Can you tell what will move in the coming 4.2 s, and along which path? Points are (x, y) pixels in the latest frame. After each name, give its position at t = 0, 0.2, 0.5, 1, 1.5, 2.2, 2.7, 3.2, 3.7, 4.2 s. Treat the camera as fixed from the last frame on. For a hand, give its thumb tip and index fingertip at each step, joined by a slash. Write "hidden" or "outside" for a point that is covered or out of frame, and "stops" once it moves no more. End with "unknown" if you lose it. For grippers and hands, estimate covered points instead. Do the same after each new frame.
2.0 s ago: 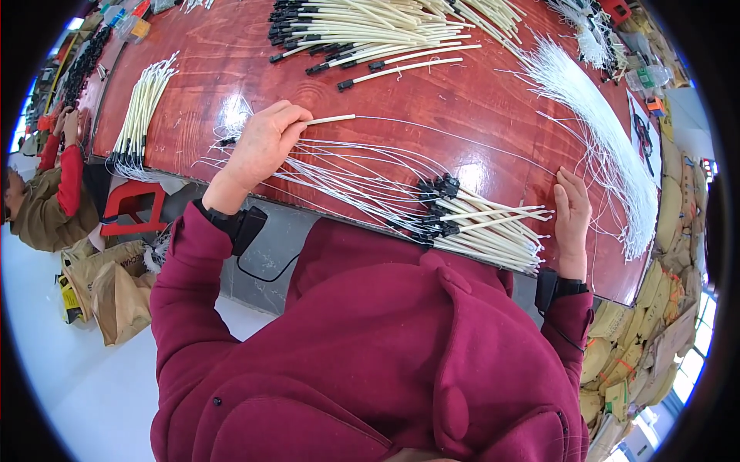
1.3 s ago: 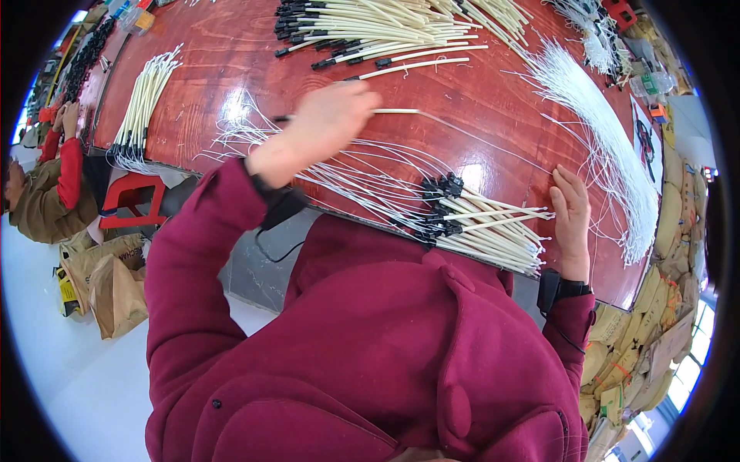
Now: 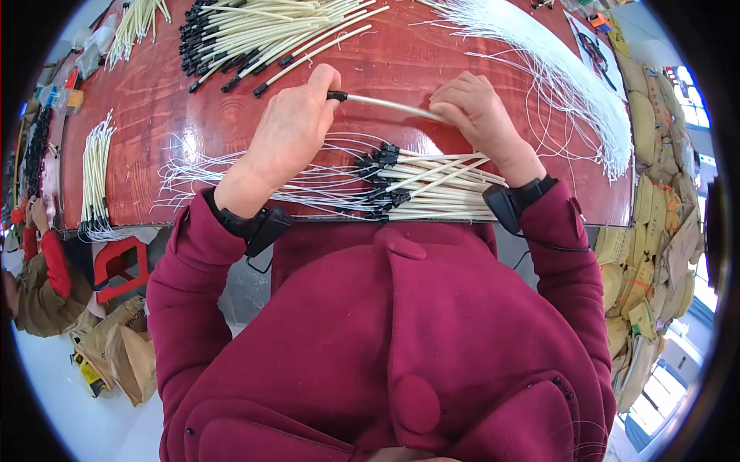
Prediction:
cream tube with black tip: (387, 104) (388, 110) (420, 151) hidden hidden hidden hidden hidden hidden hidden
cream tube with black tip: (310, 54) (310, 54) (310, 54) (310, 54) (310, 54) (310, 54) (313, 57) (296, 87) (249, 144) (257, 141)
thin white string: (387, 104) (372, 108) (352, 149) hidden hidden hidden hidden hidden hidden hidden
thin white string: hidden hidden hidden (519, 69) (519, 68) (433, 92) (429, 95) (420, 95) stops
left hand: (335, 102)/(329, 90) (340, 113)/(335, 98) (236, 141)/(234, 135) (289, 84)/(287, 71) (447, 64)/(438, 59) (336, 119)/(332, 112) (338, 55)/(335, 46) (322, 85)/(331, 72) (267, 133)/(271, 126) (279, 133)/(284, 124)
right hand: (435, 111)/(436, 104) (435, 126)/(439, 121) (460, 153)/(463, 144) (486, 168)/(486, 137) (486, 149)/(485, 122) (488, 122)/(495, 86) (489, 123)/(492, 92) (493, 118)/(493, 92) (487, 118)/(493, 94) (485, 118)/(492, 93)

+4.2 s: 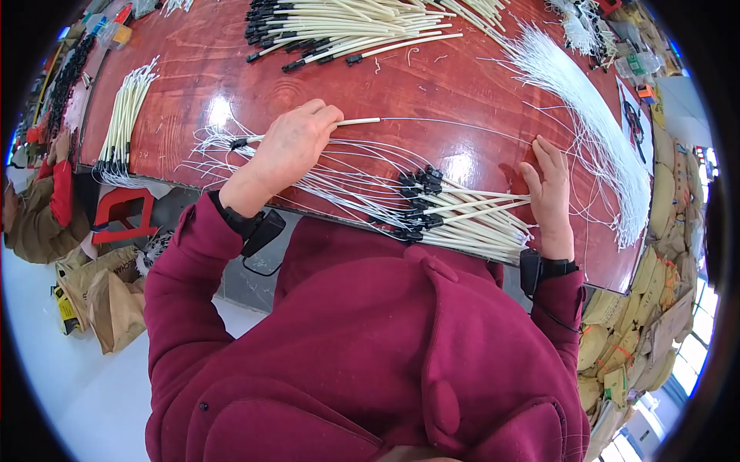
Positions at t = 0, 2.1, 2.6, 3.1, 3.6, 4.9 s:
cream tube with black tip: (305, 127) (466, 193) hidden hidden hidden hidden
thin white string: (472, 127) (394, 176) hidden hidden hidden hidden
thin white string: hidden hidden (571, 181) (533, 157) (533, 147) (477, 137)
left hand: (330, 126)/(337, 118) (199, 120)/(198, 112) (520, 168)/(512, 157) (509, 151)/(503, 141) (470, 115)/(469, 111) (431, 43)/(429, 41)
right hand: (524, 163)/(536, 141) (508, 216)/(511, 205) (557, 199)/(554, 177) (555, 188)/(546, 156) (554, 184)/(553, 152) (525, 181)/(532, 156)

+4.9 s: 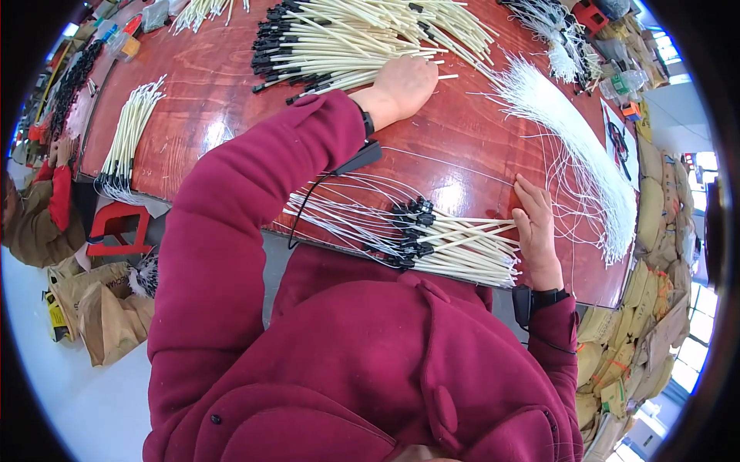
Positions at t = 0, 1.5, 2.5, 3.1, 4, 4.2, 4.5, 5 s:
cream tube with black tip: (399, 83) (311, 148) (423, 143) (427, 148) hidden hidden hidden hidden
thin white string: (465, 169) (457, 163) (429, 145) (422, 146) hidden hidden hidden hidden
thin white string: hidden hidden hidden hidden hidden hidden (512, 166) (502, 183)
left hand: (423, 79)/(421, 76) (334, 149)/(337, 143) (361, 120)/(357, 113) (377, 122)/(375, 116) (357, 99)/(355, 88) (460, 134)/(459, 121) (495, 149)/(505, 140) (482, 147)/(484, 140)
right hand: (511, 209)/(517, 184) (507, 208)/(516, 183) (479, 174)/(483, 147) (474, 164)/(477, 162) (527, 175)/(542, 159) (517, 170)/(534, 156) (508, 207)/(517, 186) (513, 214)/(512, 198)

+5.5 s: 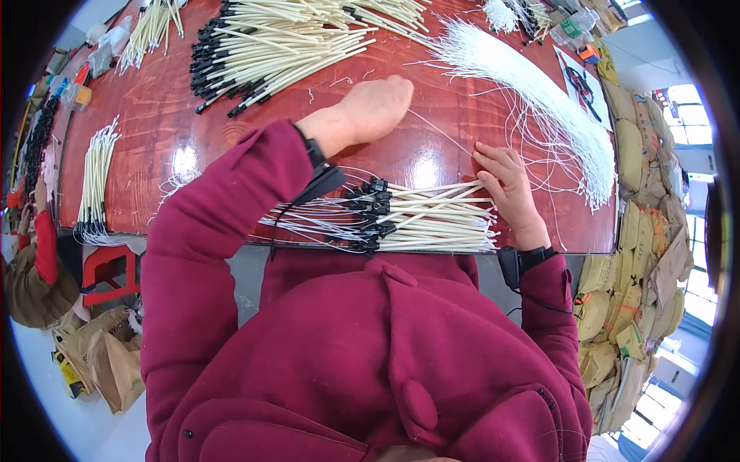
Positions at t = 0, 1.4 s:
thin white string: (449, 136) (418, 138)
left hand: (400, 105)/(396, 101) (296, 63)/(304, 53)
right hand: (482, 172)/(477, 154) (485, 159)/(481, 139)

